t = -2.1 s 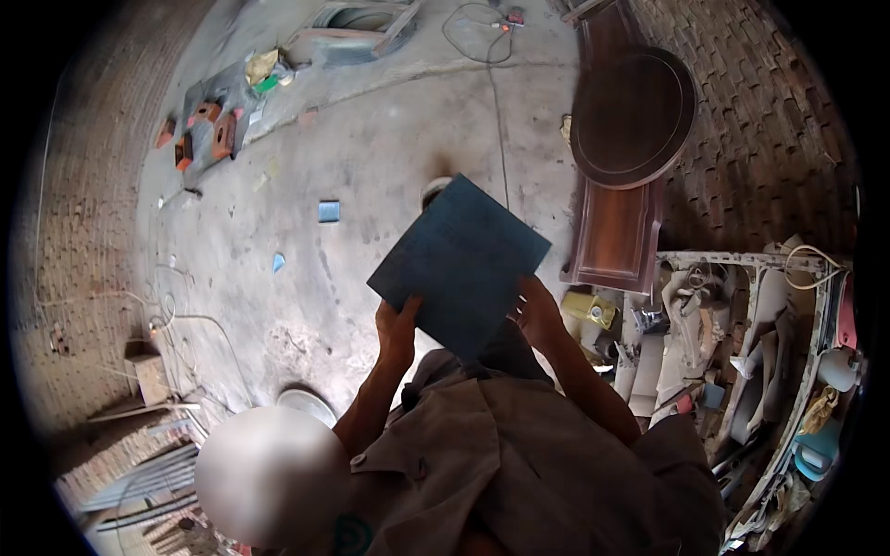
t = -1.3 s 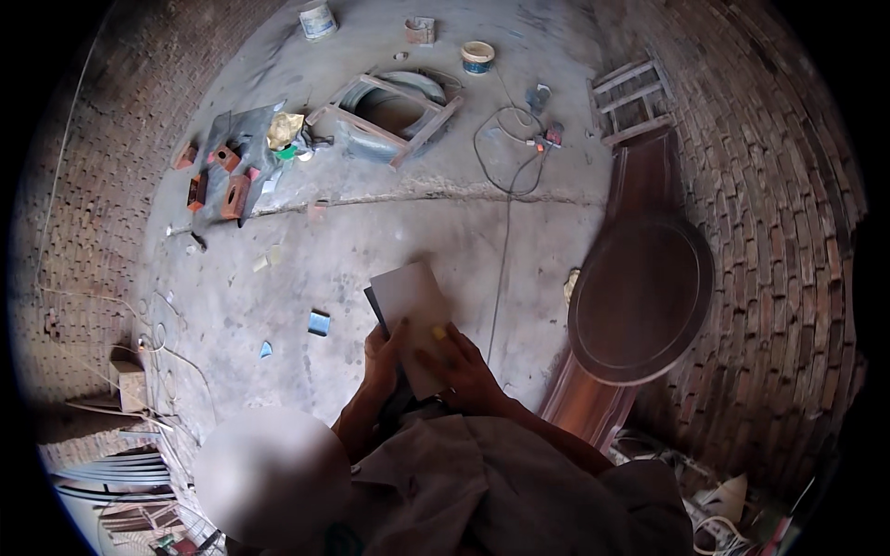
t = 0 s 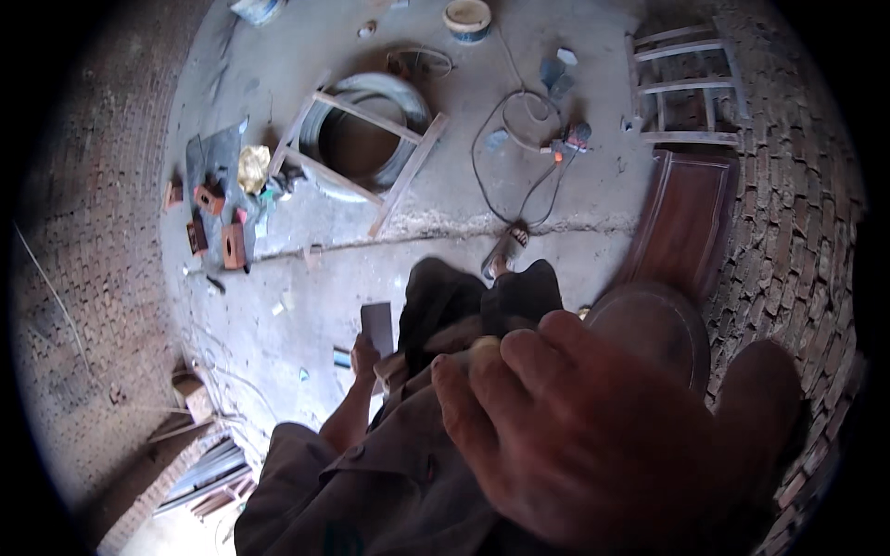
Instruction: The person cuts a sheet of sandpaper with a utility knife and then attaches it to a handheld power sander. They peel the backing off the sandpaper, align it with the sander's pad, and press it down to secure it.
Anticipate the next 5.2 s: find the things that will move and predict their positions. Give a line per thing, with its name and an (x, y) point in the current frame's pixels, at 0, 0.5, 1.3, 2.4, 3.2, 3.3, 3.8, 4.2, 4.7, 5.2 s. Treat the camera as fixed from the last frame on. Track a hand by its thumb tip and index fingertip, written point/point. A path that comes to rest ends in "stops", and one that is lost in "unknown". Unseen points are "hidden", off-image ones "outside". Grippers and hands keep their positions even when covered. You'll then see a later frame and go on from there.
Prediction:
blue-backed gray sandpaper sheet: (377, 334) (368, 256) (361, 103) (398, 42) (400, 46) (400, 45) (392, 29) (383, 46) (373, 57) (367, 56)
left hand: (368, 341)/(369, 340) (417, 266)/(418, 267) (351, 108)/(352, 113) (399, 50)/(402, 55) (397, 51)/(403, 51) (397, 51)/(402, 51) (390, 32)/(388, 35) (381, 50)/(379, 52) (374, 59)/(373, 62) (377, 55)/(373, 56)
right hand: (454, 467)/(398, 410) (483, 1)/outside outside (376, 43)/(384, 44) (373, 51)/(383, 57) (373, 50)/(382, 55) (353, 29)/(358, 34) (359, 38)/(364, 44) (362, 48)/(366, 52) (363, 44)/(368, 49)

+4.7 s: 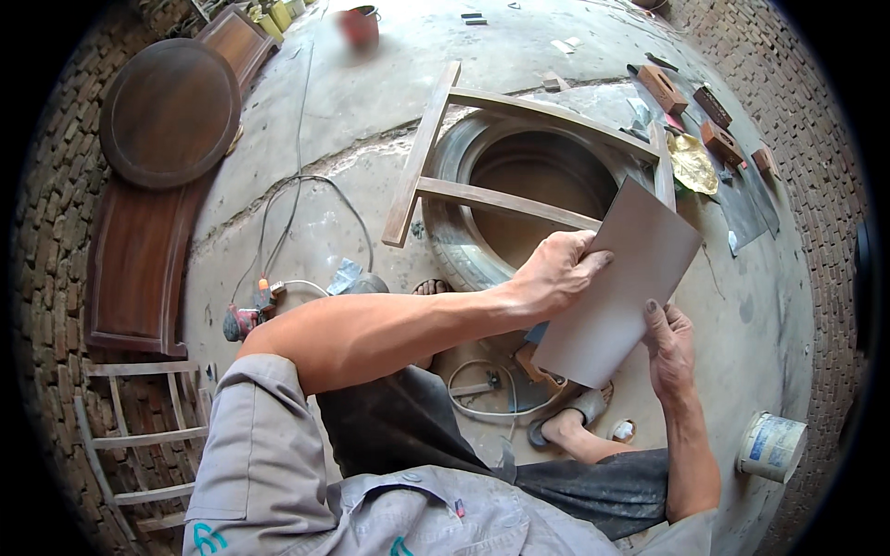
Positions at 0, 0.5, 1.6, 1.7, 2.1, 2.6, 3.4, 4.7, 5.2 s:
blue-backed gray sandpaper sheet: (619, 284) (632, 278) (527, 269) (530, 246) (567, 180) (633, 265) (625, 299) (606, 238) (529, 189)
yellow-handled knife: hidden hidden hidden hidden hidden (590, 370) (594, 381) (622, 369) (613, 362)
left hand: (612, 257)/(612, 263) (613, 282)/(621, 283) (525, 192)/(538, 175) (533, 189)/(543, 177) (538, 196)/(540, 200) (607, 267)/(614, 260) (603, 305)/(594, 286) (581, 256)/(582, 252) (505, 193)/(499, 190)
right hand: (655, 304)/(642, 303) (658, 316)/(642, 313) (483, 412)/(478, 404) (475, 399)/(469, 387) (499, 424)/(497, 407) (599, 351)/(593, 351) (608, 372)/(602, 368) (627, 368)/(619, 352) (610, 371)/(605, 363)

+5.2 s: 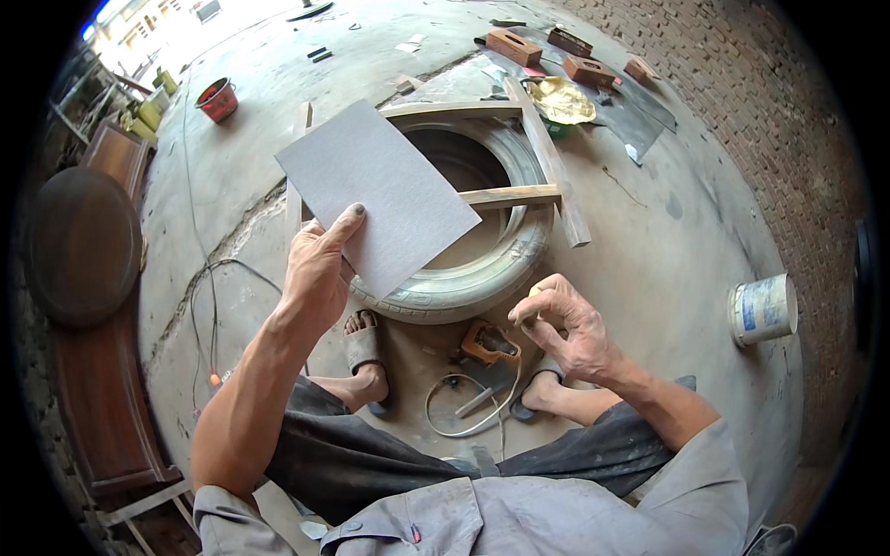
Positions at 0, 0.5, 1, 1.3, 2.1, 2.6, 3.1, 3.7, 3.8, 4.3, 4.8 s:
blue-backed gray sandpaper sheet: (377, 195) (389, 202) (384, 205) (386, 207) (434, 249) (426, 255) (425, 257) (393, 241) (390, 239) (408, 244) (421, 249)
yellow-handled knife: (529, 311) (508, 309) (514, 301) (508, 300) (526, 323) (535, 342) (530, 354) (545, 332) (535, 336) stops
left hand: (355, 207)/(354, 207) (366, 206)/(362, 211) (362, 213)/(358, 211) (366, 215)/(361, 214) (411, 273)/(413, 274) (432, 318)/(430, 309) (432, 326)/(432, 320) (395, 287)/(408, 290) (389, 277)/(405, 286) (409, 284)/(418, 290) (423, 295)/(430, 299)
right hand: (526, 321)/(517, 315) (530, 335)/(515, 315) (526, 318)/(509, 319) (517, 319)/(506, 316) (524, 316)/(507, 325) (532, 330)/(514, 336) (531, 346)/(527, 370) (547, 339)/(536, 348) (543, 343)/(533, 351) (540, 340)/(531, 353) (535, 342)/(525, 350)

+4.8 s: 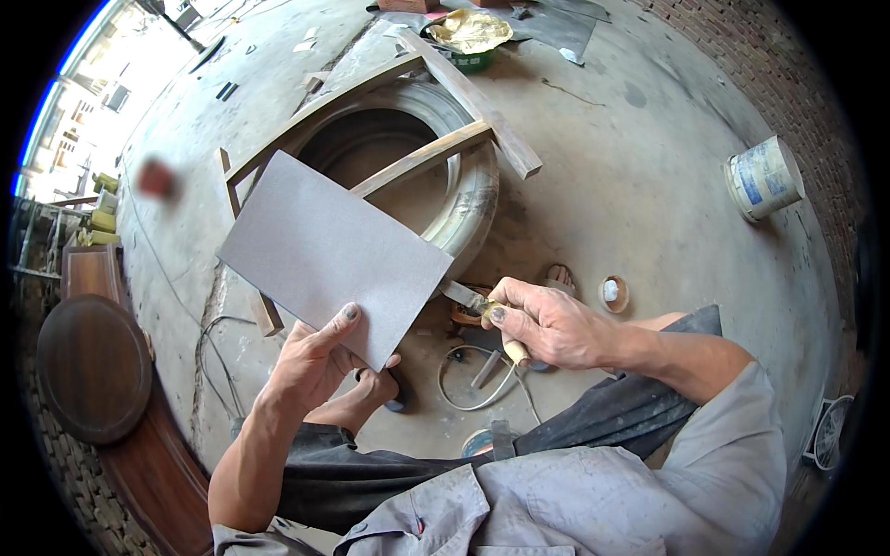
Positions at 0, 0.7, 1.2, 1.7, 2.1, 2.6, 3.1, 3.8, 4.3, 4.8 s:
blue-backed gray sandpaper sheet: (335, 257) (330, 283) (338, 292) (348, 294) (353, 296) (334, 286) (331, 279) (378, 293) (391, 301) (424, 310)
yellow-handled knife: (491, 310) (494, 324) (497, 331) (497, 330) (492, 331) (502, 301) (500, 310) (504, 320) (526, 310) (535, 332)
left hand: (349, 307)/(371, 300) (359, 346)/(374, 328) (362, 355)/(371, 332) (368, 355)/(377, 332) (378, 361)/(387, 341) (344, 334)/(367, 321) (340, 321)/(368, 314) (392, 355)/(404, 341) (412, 366)/(426, 350) (438, 378)/(453, 363)
right hand: (493, 314)/(490, 322) (501, 324)/(493, 340) (504, 331)/(480, 327) (506, 331)/(492, 340) (495, 333)/(485, 344) (510, 307)/(494, 320) (510, 315)/(495, 321) (512, 320)/(495, 321) (525, 309)/(523, 328) (524, 317)/(523, 325)

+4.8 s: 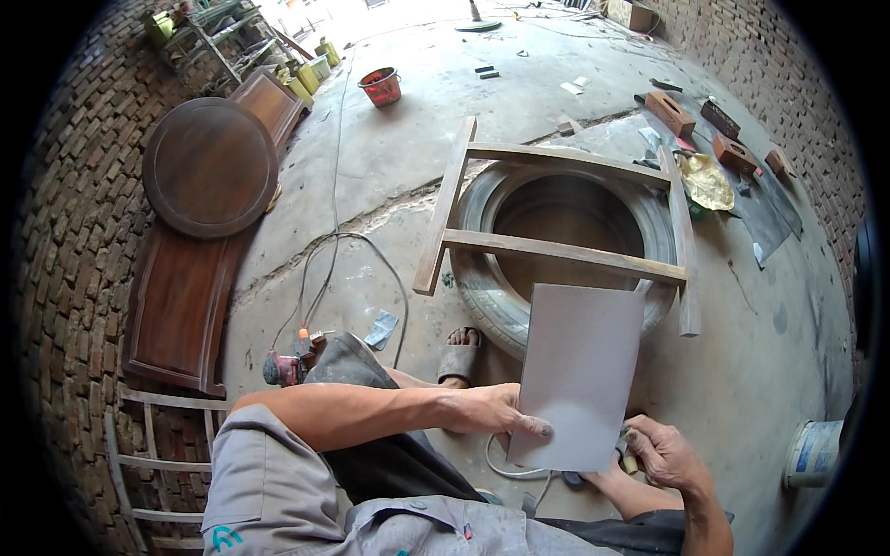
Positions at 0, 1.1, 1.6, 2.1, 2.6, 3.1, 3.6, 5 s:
blue-backed gray sandpaper sheet: (577, 377) (563, 372) (555, 370) (558, 384) (555, 385) (555, 401) (549, 410) (536, 434)
yellow-handled knife: (626, 448) (620, 442) (620, 429) (624, 432) (619, 429) (617, 436) (623, 436) (680, 425)
left hand: (552, 430)/(557, 428) (536, 380)/(543, 383) (535, 374)/(539, 381) (536, 388)/(536, 391) (536, 388)/(531, 401) (538, 400)/(531, 413) (535, 407)/(530, 416) (527, 428)/(524, 436)
right hand: (629, 432)/(620, 437) (624, 432)/(614, 430) (624, 427)/(616, 438) (629, 428)/(614, 438) (623, 425)/(610, 440) (624, 432)/(609, 447) (626, 434)/(619, 452) (687, 402)/(668, 418)

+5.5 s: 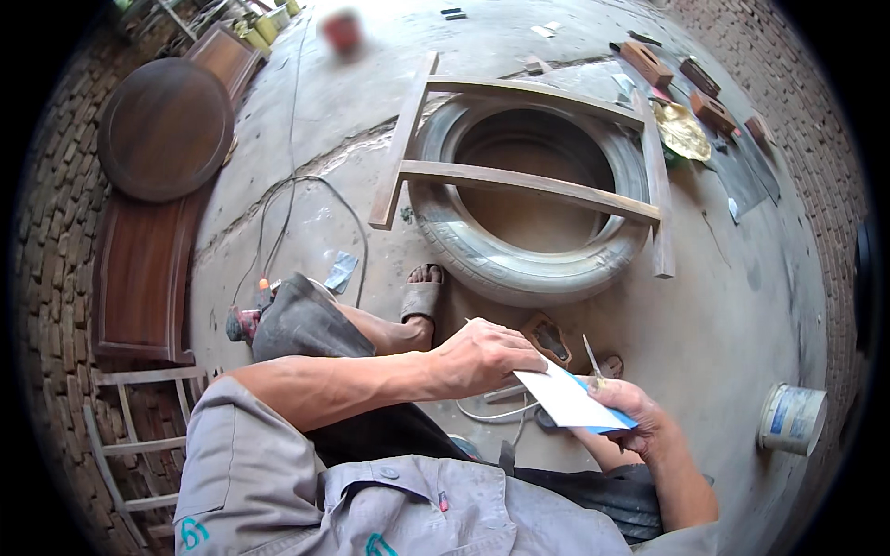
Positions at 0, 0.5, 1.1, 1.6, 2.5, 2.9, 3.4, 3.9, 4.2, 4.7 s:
blue-backed gray sandpaper sheet: (567, 393) (605, 353) (575, 335) (552, 333) (539, 341) (543, 354) (542, 355) (535, 373) (562, 322) (562, 315)
yellow-handled knife: (599, 379) (630, 364) (669, 341) (612, 357) (610, 368) (738, 529) (637, 452) (622, 326) (660, 302) (647, 310)
left hand: (523, 380)/(543, 363) (532, 340)/(547, 321) (522, 303)/(534, 307) (521, 285)/(541, 299) (522, 308)/(527, 313) (531, 322)/(535, 324) (532, 346)/(533, 332) (542, 346)/(546, 335) (496, 253)/(524, 271) (515, 282)/(522, 292)
right hand: (599, 387)/(576, 387) (649, 344)/(630, 336) (649, 345)/(645, 320) (594, 366)/(590, 367) (596, 364)/(598, 370) outside (667, 450)/(660, 426) (611, 330)/(608, 323) (646, 300)/(638, 306) (636, 311)/(631, 316)

